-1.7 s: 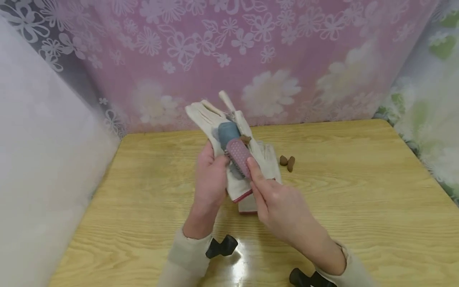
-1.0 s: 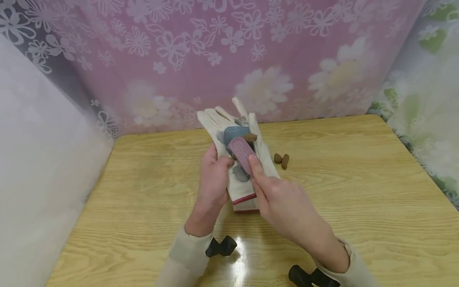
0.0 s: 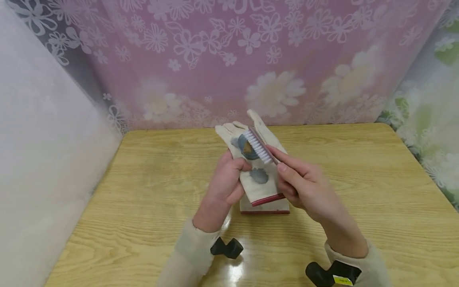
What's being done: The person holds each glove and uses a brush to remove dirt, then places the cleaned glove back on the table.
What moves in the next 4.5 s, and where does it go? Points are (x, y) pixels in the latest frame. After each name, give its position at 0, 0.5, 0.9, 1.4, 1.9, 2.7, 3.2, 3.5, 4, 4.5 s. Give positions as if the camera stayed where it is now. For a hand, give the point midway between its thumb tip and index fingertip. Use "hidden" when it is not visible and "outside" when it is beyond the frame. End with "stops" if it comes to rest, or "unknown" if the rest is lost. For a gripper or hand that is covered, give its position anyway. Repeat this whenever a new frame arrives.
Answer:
cream work glove with red cuff trim: (254, 161) (254, 161) (257, 163) (258, 164) (249, 158) (240, 149) (267, 159) (240, 150) (261, 156) (249, 153)
pink scrub brush: (265, 151) (279, 145) (272, 146) (274, 146) (259, 155) (245, 157) (271, 137) (247, 158) (265, 145) (259, 155)
brown lump of dirt: (249, 147) (261, 138) (260, 143) (260, 146) (246, 150) (257, 150) (264, 149) (233, 150) (239, 153) (245, 156)
left hand: (255, 150) (254, 152) (255, 154) (256, 154) (250, 150) (241, 140) (266, 153) (241, 142) (264, 151) (249, 146)
right hand: (275, 156) (287, 150) (283, 149) (281, 154) (269, 167) (259, 170) (276, 151) (261, 171) (270, 160) (271, 169)

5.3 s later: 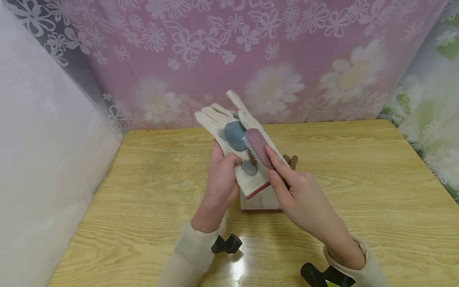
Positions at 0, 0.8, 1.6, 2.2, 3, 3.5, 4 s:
cream work glove with red cuff trim: (242, 147) (238, 143) (247, 148) (258, 153) (259, 157) (256, 158) (245, 151)
pink scrub brush: (261, 151) (251, 158) (255, 154) (258, 148) (268, 148) (271, 146) (270, 158)
brown lump of dirt: (252, 157) hidden (242, 153) (248, 151) (256, 149) (257, 148) (250, 155)
left hand: (240, 141) (241, 141) (245, 144) (261, 150) (259, 151) (257, 151) (245, 146)
right hand: (272, 160) (262, 170) (267, 166) (269, 163) (277, 162) (280, 160) (279, 173)

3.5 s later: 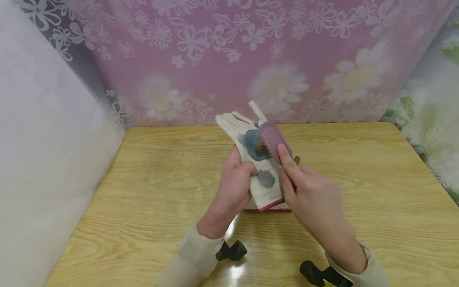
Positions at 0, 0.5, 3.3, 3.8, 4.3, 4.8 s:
cream work glove with red cuff trim: (259, 157) (249, 150) (233, 142) (265, 159) (278, 166) (287, 171)
pink scrub brush: (275, 146) (274, 157) (250, 162) (280, 146) (300, 146) (313, 152)
brown lump of dirt: (260, 147) (255, 154) (230, 151) (265, 146) (282, 147) (311, 173)
left hand: (261, 150) (248, 145) (236, 140) (259, 153) (272, 156) (283, 160)
right hand: (284, 160) (282, 172) (263, 172) (289, 154) (308, 152) (319, 155)

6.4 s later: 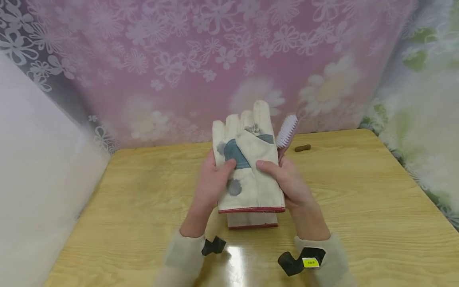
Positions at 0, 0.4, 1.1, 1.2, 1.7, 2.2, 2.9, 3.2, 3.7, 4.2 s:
cream work glove with red cuff trim: (248, 160) (259, 148) (234, 166) (233, 166) (223, 162) (232, 165) (221, 161) (231, 167) (217, 160) (238, 169)
pink scrub brush: (285, 138) (289, 137) (285, 142) (271, 143) (231, 155) (238, 153) (230, 158) (238, 152) (227, 161) (244, 150)
left hand: (236, 150) (255, 157) (235, 163) (233, 163) (225, 161) (237, 163) (222, 157) (234, 162) (215, 152) (240, 164)
right hand: (263, 154) (268, 151) (273, 156) (272, 156) (242, 170) (246, 166) (242, 173) (246, 167) (237, 176) (249, 163)

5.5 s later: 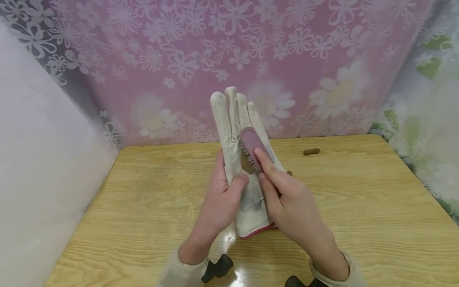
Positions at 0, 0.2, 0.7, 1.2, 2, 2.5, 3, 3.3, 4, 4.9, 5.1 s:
cream work glove with red cuff trim: (247, 163) (251, 167) (234, 163) (236, 163) (248, 167) (251, 170) (243, 165) (253, 168) (241, 165) stops
pink scrub brush: (256, 151) (261, 148) (248, 158) (258, 166) (266, 163) (263, 158) (259, 157) (273, 149) (253, 160) (259, 166) (261, 168)
left hand: (247, 157) (250, 159) (227, 151) (229, 150) (246, 158) (253, 166) (240, 157) (247, 160) (234, 157) stops
right hand: (264, 166) (267, 163) (258, 177) (269, 186) (280, 179) (272, 172) (272, 169) (280, 164) (266, 178) (273, 186) (276, 187)

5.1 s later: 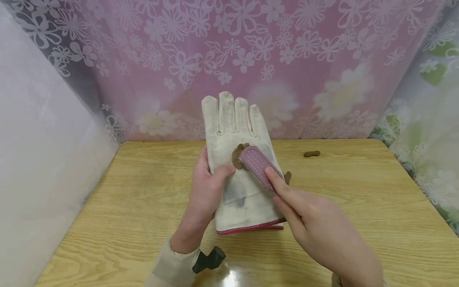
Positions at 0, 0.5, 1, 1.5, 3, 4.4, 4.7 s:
cream work glove with red cuff trim: (242, 163) (257, 169) (245, 164) (238, 162) (234, 157) (228, 153) (233, 155)
pink scrub brush: (260, 168) (268, 161) (256, 159) (257, 163) (249, 164) (254, 154) (256, 152)
left hand: (234, 154) (257, 168) (243, 158) (239, 156) (229, 148) (225, 145) (229, 148)
right hand: (275, 188) (278, 177) (269, 179) (268, 182) (257, 180) (265, 167) (266, 165)

